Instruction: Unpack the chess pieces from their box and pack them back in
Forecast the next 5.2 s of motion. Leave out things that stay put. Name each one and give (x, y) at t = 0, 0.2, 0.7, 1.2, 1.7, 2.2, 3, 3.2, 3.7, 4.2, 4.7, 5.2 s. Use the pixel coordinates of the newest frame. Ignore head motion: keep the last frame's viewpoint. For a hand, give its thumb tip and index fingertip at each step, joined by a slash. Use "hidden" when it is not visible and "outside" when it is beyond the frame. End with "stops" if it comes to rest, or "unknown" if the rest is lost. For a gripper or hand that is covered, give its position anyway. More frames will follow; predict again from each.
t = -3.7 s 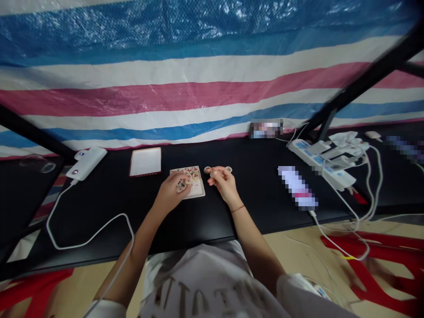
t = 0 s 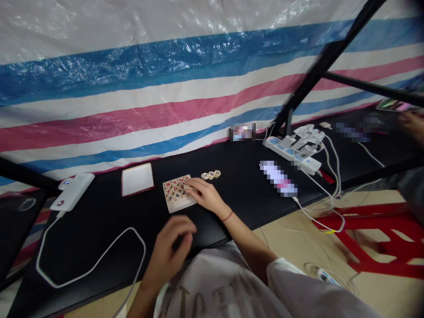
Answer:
pair of round wooden chess pieces: (187, 187) (182, 199) (190, 188) (184, 201) (177, 204) (171, 208) stops
pair of round wooden chess pieces: (205, 176) (205, 176) (205, 176) (205, 176) (205, 176) (205, 176) (203, 177) (204, 177) (187, 190) (193, 186) (191, 198) (183, 202)
left hand: (186, 229)/(189, 220) (180, 209)/(178, 196) (174, 209)/(174, 204) (176, 210)/(176, 208) (173, 213)/(172, 203) (173, 214)/(173, 202) (171, 211)/(167, 198) (171, 208)/(167, 197) (183, 196)/(182, 187) (176, 209)/(178, 204) (183, 209)/(183, 207) (178, 210)/(178, 201)
right hand: (188, 191)/(183, 184) (177, 207)/(174, 197) (189, 193)/(188, 186) (179, 207)/(181, 201) (172, 211)/(173, 208) (174, 208)/(173, 208) (203, 183)/(197, 174) (206, 181)/(200, 171) (185, 192)/(184, 185) (192, 188)/(192, 184) (187, 202)/(187, 198) (181, 208)/(182, 203)

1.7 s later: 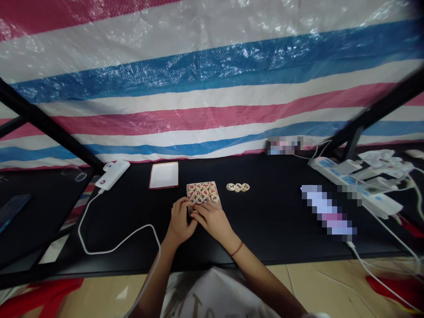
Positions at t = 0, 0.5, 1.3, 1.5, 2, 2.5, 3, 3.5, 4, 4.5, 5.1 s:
pair of round wooden chess pieces: (231, 186) (231, 186) (229, 187) (229, 187) (210, 196) (217, 194) (213, 206) (204, 208) (202, 208) stops
pair of round wooden chess pieces: (238, 187) (238, 187) (238, 187) (238, 187) (238, 187) (238, 187) (238, 187) (238, 187) (238, 187) (233, 189) (211, 198)
left hand: (192, 216)/(193, 205) (192, 217)/(194, 205) (191, 213)/(189, 200) (192, 211)/(190, 199) (206, 202)/(206, 192) (196, 213)/(199, 208) (203, 215)/(203, 212) (198, 214)/(198, 205) (200, 213)/(201, 209) (198, 210)/(199, 202) (204, 203)/(205, 193)
right hand: (192, 214)/(193, 210) (195, 211)/(193, 211) (228, 193)/(224, 182) (232, 191)/(226, 180) (209, 198)/(209, 191) (217, 195)/(216, 191) (210, 209)/(210, 204) (201, 213)/(203, 208) (228, 196)/(223, 190) (233, 193)/(229, 186) (212, 200)/(214, 195)

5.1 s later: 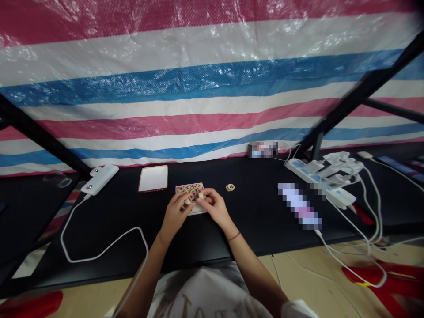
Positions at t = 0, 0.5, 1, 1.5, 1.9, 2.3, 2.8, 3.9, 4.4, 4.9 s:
pair of round wooden chess pieces: (198, 197) (211, 192) (201, 206) (197, 210) stops
pair of round wooden chess pieces: (230, 187) (230, 187) (230, 187) (230, 187) (229, 187) (206, 188) (202, 207) stops
left hand: (191, 202)/(193, 194) (200, 211)/(198, 209) (194, 215)/(193, 207) (193, 214)/(195, 206) (194, 213)/(196, 209) (201, 194)/(205, 185) (205, 208)/(205, 207) (193, 194)/(192, 194) (175, 184)/(172, 179) (162, 184)/(164, 183)
right hand: (198, 199)/(201, 195) (209, 193)/(211, 188) (196, 210)/(200, 205) (196, 211)/(195, 208) (226, 190)/(227, 182) (203, 190)/(204, 184) (214, 178)/(215, 176) (205, 210)/(202, 210) (210, 199)/(210, 195) (212, 198)/(211, 195)

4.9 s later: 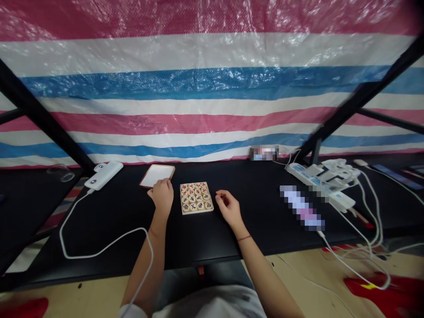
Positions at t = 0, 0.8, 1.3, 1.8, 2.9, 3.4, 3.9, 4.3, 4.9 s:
chess box lid: (158, 176) (196, 188) (195, 198) (194, 190) stops
left hand: (168, 182)/(169, 181) (181, 187)/(181, 185) (179, 201)/(182, 193) (181, 191)/(179, 183) (175, 181)/(174, 188) stops
right hand: (217, 196)/(216, 194) (212, 187)/(208, 181) (208, 200)/(204, 196) (203, 192)/(205, 187) (212, 180)/(215, 188) stops

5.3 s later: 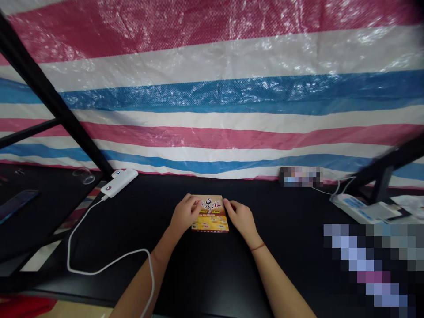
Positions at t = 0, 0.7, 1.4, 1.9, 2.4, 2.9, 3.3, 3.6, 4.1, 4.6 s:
chess box lid: (209, 214) (204, 208) (182, 196) (173, 205) (166, 208) stops
round chess piece with red character: hidden hidden hidden hidden hidden hidden hidden hidden (194, 202) (227, 191)
left hand: (199, 201)/(200, 204) (205, 208)/(203, 195) (177, 200)/(187, 186) (163, 196)/(161, 191) (188, 202)/(192, 196) (185, 202)/(187, 201) (185, 199)/(186, 196) (188, 199)/(188, 198) (196, 201)/(197, 200) (188, 196)/(189, 196)
right hand: (225, 200)/(225, 211) (217, 204)/(214, 199) (223, 202)/(220, 202) (225, 204)/(221, 201) (223, 205)/(220, 202) (219, 206)/(216, 202) (217, 207)/(213, 201) (215, 208)/(211, 201) (212, 208)/(210, 197) (226, 195)/(224, 192)

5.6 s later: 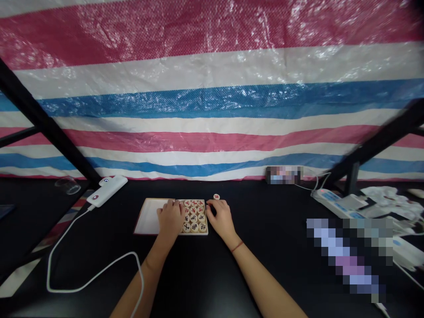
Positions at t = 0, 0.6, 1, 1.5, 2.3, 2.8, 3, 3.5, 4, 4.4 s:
round chess piece with red character: hidden (181, 203) (198, 208) (217, 196) stops
round chess piece with red character: hidden hidden hidden hidden hidden (201, 206) (214, 197) (223, 199) stops
round chess piece with red character: hidden hidden hidden hidden hidden (197, 205) (191, 203) (190, 201) (202, 210) (224, 196)
left hand: (180, 204)/(179, 206) (182, 203)/(183, 205) (196, 210)/(196, 204) (183, 201)/(184, 201) (188, 203)/(186, 207) (200, 206)/(199, 203) (193, 204)/(192, 200) (192, 205)/(189, 196) (199, 213)/(201, 206) (192, 209)/(193, 199)
right hand: (209, 207)/(205, 205) (208, 207)/(204, 206) (201, 214)/(199, 208) (217, 199)/(215, 197) (204, 207)/(203, 203) (200, 212)/(197, 201) (215, 203)/(214, 195) (223, 201)/(221, 198) (203, 211)/(201, 207) (225, 199)/(223, 195)

